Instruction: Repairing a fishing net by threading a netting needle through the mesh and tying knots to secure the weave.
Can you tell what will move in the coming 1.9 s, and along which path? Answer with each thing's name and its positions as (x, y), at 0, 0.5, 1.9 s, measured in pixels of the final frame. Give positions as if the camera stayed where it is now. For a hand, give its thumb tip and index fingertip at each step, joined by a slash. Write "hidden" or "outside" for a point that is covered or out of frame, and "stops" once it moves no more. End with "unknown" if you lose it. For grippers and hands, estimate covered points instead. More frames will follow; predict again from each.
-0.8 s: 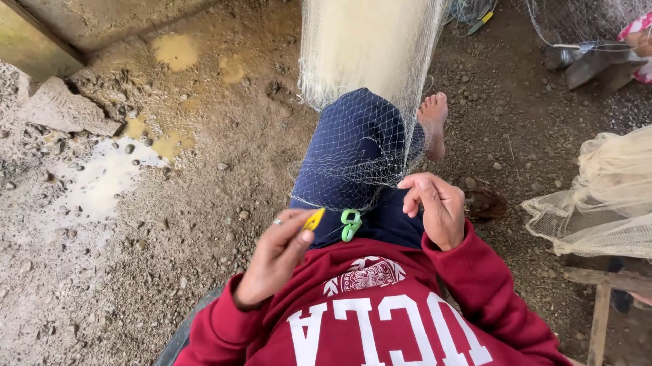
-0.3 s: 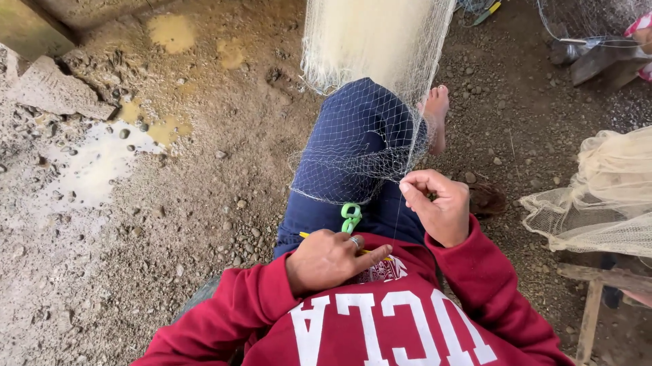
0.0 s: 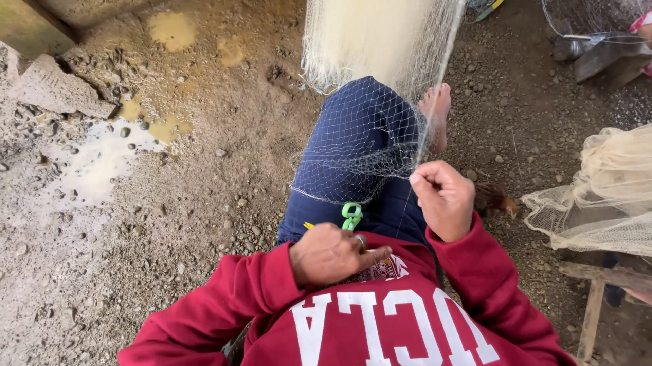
yellow netting needle: (324, 233) (325, 156) (324, 216)
white fine-mesh fishing net: (372, 86) (374, 84) (390, 93)
left hand: (365, 251)/(390, 247) (328, 167)/(336, 152) (342, 209)/(353, 187)
right hand: (412, 176)/(410, 184) (448, 171)/(447, 172) (462, 171)/(429, 164)

